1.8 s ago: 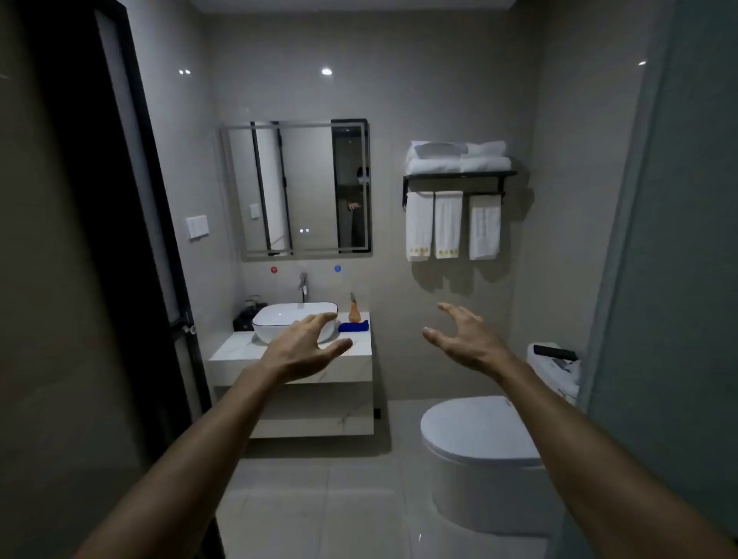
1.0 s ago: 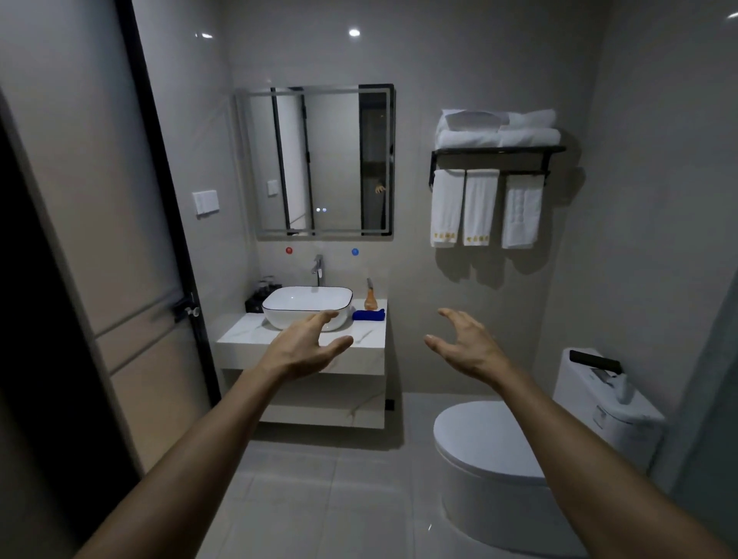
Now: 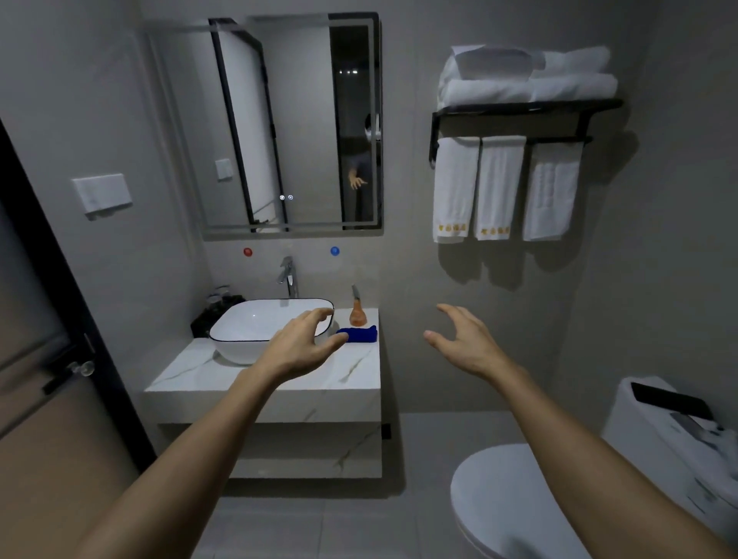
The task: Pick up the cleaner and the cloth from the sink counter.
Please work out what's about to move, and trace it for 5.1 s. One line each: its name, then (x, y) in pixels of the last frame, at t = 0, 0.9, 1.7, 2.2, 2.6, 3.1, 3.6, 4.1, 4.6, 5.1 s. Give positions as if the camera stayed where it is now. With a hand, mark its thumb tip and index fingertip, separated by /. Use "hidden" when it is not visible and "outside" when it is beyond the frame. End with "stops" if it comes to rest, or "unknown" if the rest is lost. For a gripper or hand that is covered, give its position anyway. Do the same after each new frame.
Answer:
orange spray bottle: (357, 310) (357, 310) (357, 310) (357, 310) (357, 310) (357, 310) (357, 310) (357, 309) (354, 303) (333, 260)
blue cloth: (359, 334) (359, 334) (359, 334) (359, 334) (349, 334) (349, 342) (366, 324) (383, 308) (382, 305) (372, 284)
left hand: (347, 333)/(331, 306) (344, 279)/(335, 270) (337, 274)/(336, 271) (340, 285)/(339, 282) (343, 285)/(342, 283) (340, 285)/(341, 281) (341, 285)/(343, 280) (361, 300)/(352, 292) (359, 284)/(354, 282) (334, 233)/(338, 237)
right hand: (426, 333)/(438, 306) (391, 276)/(397, 262) (365, 286)/(370, 278) (358, 314)/(359, 308) (352, 328)/(348, 314) (356, 335)/(348, 327) (362, 309)/(359, 317) (379, 295)/(377, 299) (378, 293)/(377, 293) (366, 271)/(365, 277)

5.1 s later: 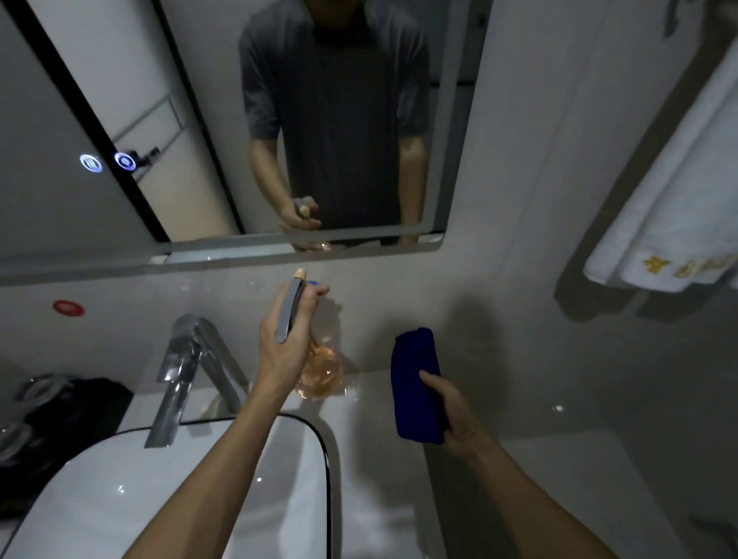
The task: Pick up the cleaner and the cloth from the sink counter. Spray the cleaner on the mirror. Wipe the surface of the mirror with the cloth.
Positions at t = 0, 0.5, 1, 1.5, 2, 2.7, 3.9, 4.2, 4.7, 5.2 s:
orange spray bottle: (314, 355) (300, 310) (241, 137) outside outside outside outside outside outside outside
blue cloth: (417, 385) (423, 337) (429, 195) outside outside hidden hidden hidden hidden hidden
left hand: (311, 291)/(323, 292) (298, 215)/(311, 218) outside unknown
right hand: (412, 377)/(402, 376) (421, 324)/(416, 314) (432, 171)/(421, 161) outside outside unknown

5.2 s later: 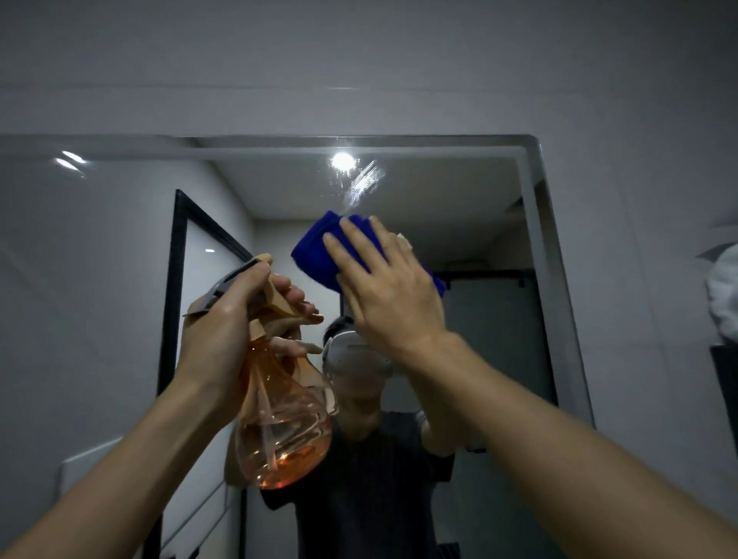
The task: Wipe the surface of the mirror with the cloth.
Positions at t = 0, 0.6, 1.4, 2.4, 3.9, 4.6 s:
orange spray bottle: (277, 394) (158, 421) (129, 435) (44, 423) (73, 375) outside
blue cloth: (352, 256) (361, 297) (361, 296) (222, 294) (320, 155) (285, 258)
left hand: (268, 260)/(294, 279) (165, 269)/(193, 295) (134, 288)/(159, 320) (59, 274)/(95, 297) (72, 240)/(105, 260) outside/(6, 284)
right hand: (344, 282)/(338, 238) (348, 318)/(362, 272) (346, 320)/(364, 272) (228, 318)/(226, 277) (304, 156)/(317, 120) (285, 279)/(294, 236)

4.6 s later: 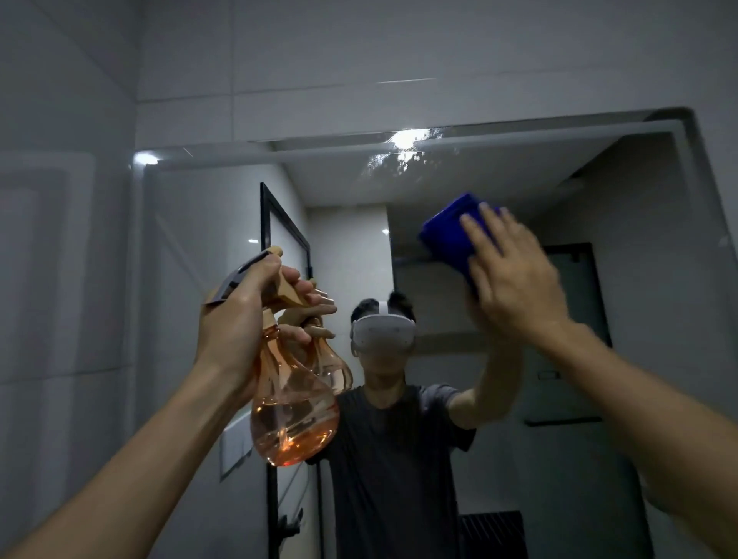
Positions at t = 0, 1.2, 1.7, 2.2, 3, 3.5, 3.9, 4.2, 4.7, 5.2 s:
orange spray bottle: (288, 376) (172, 448) (169, 418) (120, 415) (114, 381) (124, 348) (80, 370) (66, 397) (72, 394) (53, 489)
blue cloth: (467, 242) (393, 286) (382, 265) (235, 326) (232, 257) (380, 143) (191, 229) (181, 343) (183, 165) (212, 354)
left hand: (279, 255)/(300, 274) (173, 315)/(195, 341) (168, 289)/(192, 310) (101, 277)/(134, 299) (89, 249)/(124, 270) (100, 226)/(132, 250) (50, 243)/(87, 265) (33, 260)/(75, 282) (32, 263)/(74, 282) (40, 349)/(79, 365)
right hand: (474, 261)/(471, 222) (386, 311)/(383, 264) (374, 283)/(379, 240) (235, 365)/(208, 315) (232, 289)/(209, 245) (366, 145)/(381, 109) (189, 257)/(158, 210) (195, 384)/(136, 348) (169, 179)/(155, 146) (230, 389)/(183, 347)

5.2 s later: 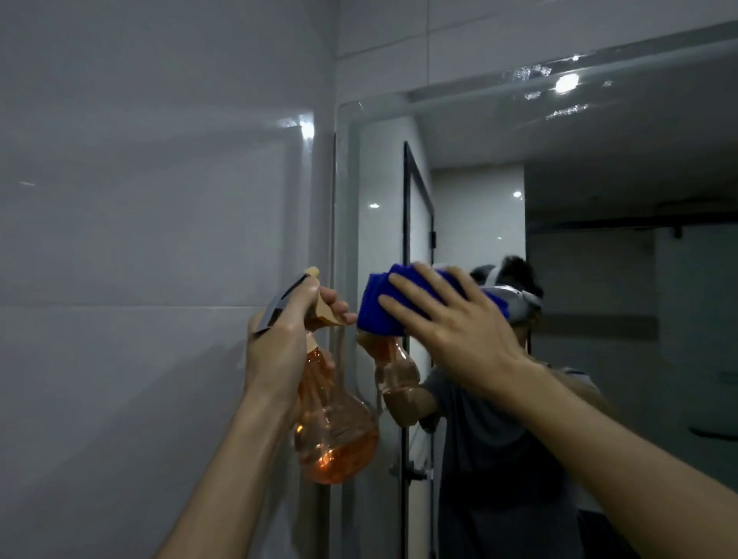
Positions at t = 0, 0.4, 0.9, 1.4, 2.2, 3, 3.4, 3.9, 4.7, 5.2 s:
orange spray bottle: (330, 394) (357, 502) (375, 532) (354, 513) (338, 497) (313, 522) (307, 510) (329, 528) outside outside
blue cloth: (415, 301) (634, 276) (644, 290) (583, 285) (462, 289) (386, 386) (379, 297) (423, 394) outside outside
left hand: (314, 277)/(336, 295) (369, 376)/(385, 397) (375, 399)/(392, 431) (343, 382)/(363, 399) (324, 367)/(343, 384) (297, 381)/(320, 400) (295, 372)/(317, 392) (322, 387)/(342, 406) (514, 438)/(532, 463) (550, 441)/(573, 468)
right hand: (430, 335)/(392, 291) (633, 305)/(648, 258) (647, 317)/(663, 267) (562, 288)/(578, 245) (466, 319)/(445, 267) (392, 419)/(345, 375) (374, 333)/(346, 282) (425, 424)/(383, 381) outside outside

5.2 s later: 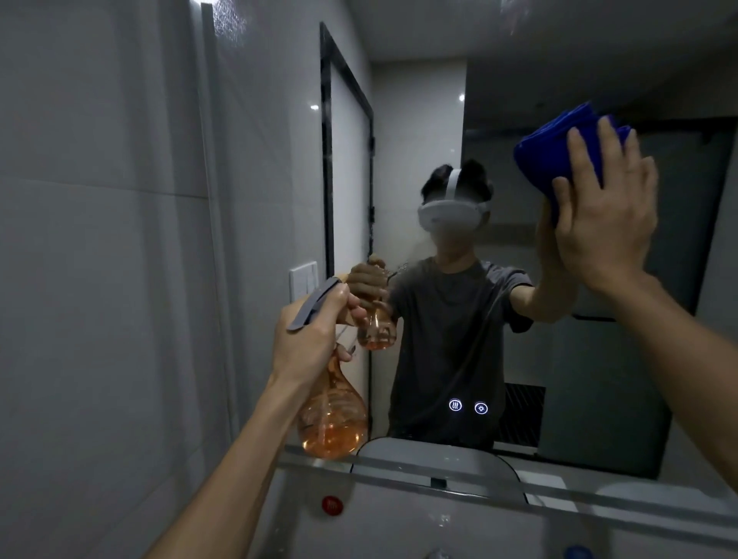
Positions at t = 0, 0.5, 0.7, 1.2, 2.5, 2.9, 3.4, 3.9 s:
orange spray bottle: (332, 386) (279, 365) (275, 366) (257, 352) (341, 391) (414, 403) (480, 404) (504, 414)
blue cloth: (570, 157) (399, 222) (361, 332) (417, 128) (432, 319) (538, 276) outside outside
left hand: (341, 284)/(357, 302) (288, 260)/(306, 279) (279, 264)/(300, 279) (261, 251)/(282, 270) (342, 287)/(360, 300) (416, 300)/(438, 307) (494, 301)/(507, 318) (513, 312)/(531, 326)
right hand: (566, 175)/(586, 130) (387, 248)/(380, 198) (365, 361)/(331, 324) (409, 159)/(400, 94) (436, 350)/(400, 317) (534, 295)/(512, 260) outside outside

